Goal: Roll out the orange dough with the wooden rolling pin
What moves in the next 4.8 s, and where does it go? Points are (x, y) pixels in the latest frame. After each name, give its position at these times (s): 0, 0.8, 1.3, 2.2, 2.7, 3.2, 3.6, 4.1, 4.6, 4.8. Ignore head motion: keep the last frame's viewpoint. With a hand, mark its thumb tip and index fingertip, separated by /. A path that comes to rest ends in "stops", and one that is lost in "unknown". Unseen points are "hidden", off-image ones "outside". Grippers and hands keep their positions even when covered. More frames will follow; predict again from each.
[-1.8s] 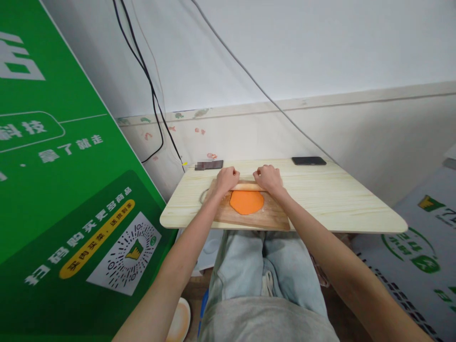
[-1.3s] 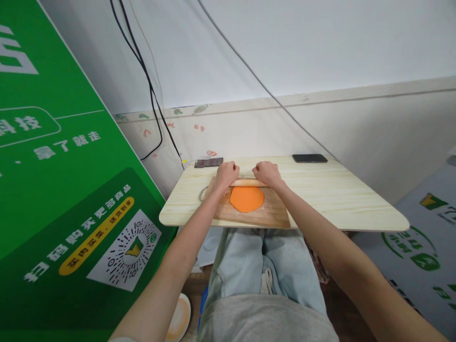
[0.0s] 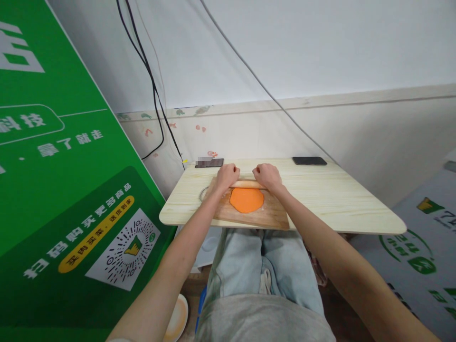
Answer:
wooden rolling pin: (247, 184) (247, 185) (248, 184) (247, 183) (248, 185) (248, 189) (249, 198) (249, 203) (247, 186) (247, 187)
left hand: (235, 168)/(236, 171) (236, 170)/(236, 173) (236, 170)/(236, 174) (237, 170)/(236, 174) (238, 173)/(237, 175) (238, 179)/(235, 173) (239, 193)/(237, 185) (239, 200)/(238, 188) (237, 177)/(236, 169) (237, 177)/(237, 171)
right hand: (256, 168)/(258, 172) (259, 171)/(259, 172) (260, 171)/(259, 172) (258, 169)/(259, 171) (257, 170)/(259, 172) (256, 178)/(259, 176) (256, 192)/(258, 186) (259, 201)/(258, 188) (255, 175)/(258, 167) (255, 175)/(258, 169)

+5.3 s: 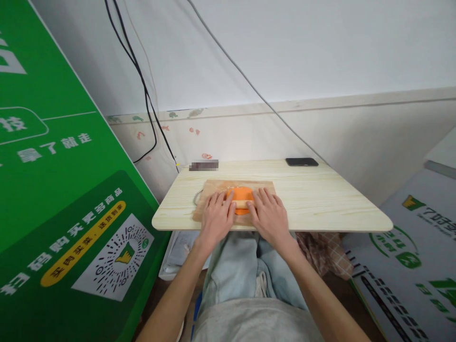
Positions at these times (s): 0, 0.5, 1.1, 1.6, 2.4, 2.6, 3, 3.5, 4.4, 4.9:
wooden rolling pin: (242, 204) (242, 200) (243, 190) (243, 205) (242, 188) (243, 189) (242, 187) (243, 195) (242, 188) (242, 201)
left hand: (233, 202)/(234, 191) (232, 195)/(234, 187) (236, 179)/(235, 176) (235, 204)/(235, 193) (236, 178)/(235, 175) (236, 178)/(235, 177) (235, 178)/(234, 180) (234, 186)/(233, 185) (233, 178)/(234, 176) (232, 195)/(233, 190)
right hand: (250, 201)/(252, 190) (252, 194)/(252, 185) (252, 181)/(252, 180) (253, 202)/(254, 192) (251, 179)/(252, 173) (251, 179)/(252, 175) (252, 178)/(252, 176) (253, 185)/(253, 178) (251, 177)/(251, 175) (250, 198)/(251, 188)

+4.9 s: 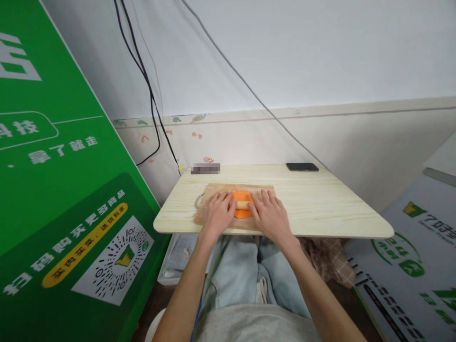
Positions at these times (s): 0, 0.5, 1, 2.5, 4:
wooden rolling pin: (243, 205) (242, 202) (243, 192) (243, 194) (242, 206)
left hand: (233, 199)/(234, 194) (234, 196)/(235, 191) (235, 181)/(234, 175) (234, 187)/(233, 178) (233, 205)/(233, 193)
right hand: (251, 202)/(252, 193) (248, 200)/(251, 188) (248, 182)/(251, 180) (249, 186)/(250, 184) (249, 204)/(250, 193)

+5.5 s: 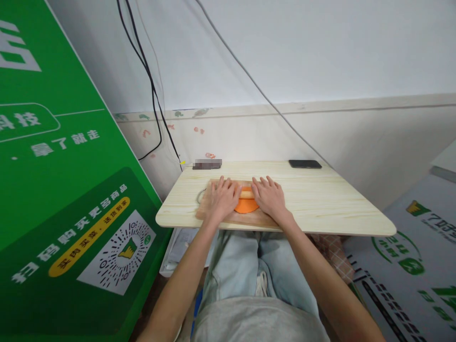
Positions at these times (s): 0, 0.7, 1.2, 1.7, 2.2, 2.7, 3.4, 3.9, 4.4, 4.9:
left hand: (239, 187)/(237, 183) (237, 194)/(236, 191) (238, 207)/(235, 194) (240, 179)/(235, 173) (237, 200)/(236, 191) (238, 198)/(236, 189) (238, 178)/(237, 174) (237, 176)/(237, 178) (234, 189)/(236, 182) (234, 193)/(235, 187)
right hand: (254, 185)/(253, 178) (252, 194)/(253, 185) (254, 205)/(253, 192) (251, 180)/(251, 181) (253, 199)/(254, 191) (254, 197)/(254, 187) (251, 177)/(252, 174) (251, 176)/(252, 175) (252, 190)/(253, 183) (251, 197)/(253, 185)

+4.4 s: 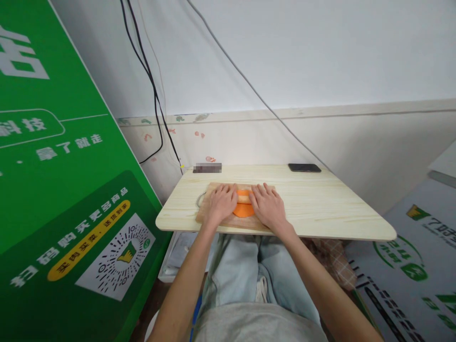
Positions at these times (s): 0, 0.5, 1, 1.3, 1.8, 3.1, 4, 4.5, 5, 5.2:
wooden rolling pin: (244, 199) (243, 203) (243, 193) (242, 202) (243, 206) (244, 198) (245, 192) (244, 209) (244, 191) (243, 189)
left hand: (234, 192)/(235, 185) (233, 196)/(234, 190) (236, 184)/(237, 177) (233, 199)/(235, 191) (233, 204)/(235, 195) (239, 192)/(237, 188) (239, 184)/(237, 184) (236, 215)/(236, 200) (239, 183)/(238, 184) (238, 181)/(237, 182)
right hand: (251, 194)/(252, 186) (251, 200)/(252, 189) (249, 184)/(253, 179) (250, 202)/(253, 190) (249, 209)/(251, 195) (250, 192)/(249, 187) (251, 186)/(249, 184) (256, 223)/(251, 205) (249, 185)/(249, 182) (249, 182)/(250, 182)

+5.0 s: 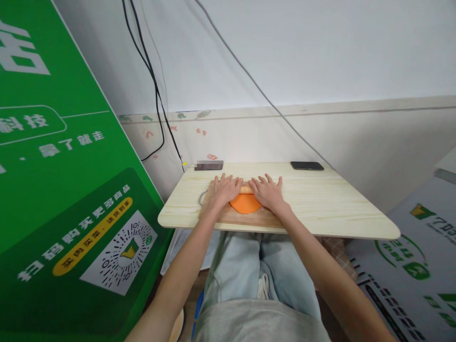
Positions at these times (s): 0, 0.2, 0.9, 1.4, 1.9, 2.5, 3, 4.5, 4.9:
wooden rolling pin: (246, 189) (245, 187) (247, 203) (246, 187) (247, 197) (246, 197) (245, 190) (247, 190) (247, 207)
left hand: (241, 181)/(240, 182) (240, 179)/(239, 179) (241, 205)/(239, 193) (240, 178)/(237, 176) (239, 193)/(237, 185) (239, 192)/(235, 183) (239, 183)/(234, 178) (242, 184)/(239, 185) (242, 210)/(238, 196)
right hand: (251, 182)/(251, 180) (251, 180)/(252, 180) (255, 208)/(257, 194) (250, 180)/(251, 178) (252, 194)/(253, 187) (252, 192)/(254, 185) (251, 182)/(252, 181) (252, 183)/(252, 183) (259, 212)/(257, 200)

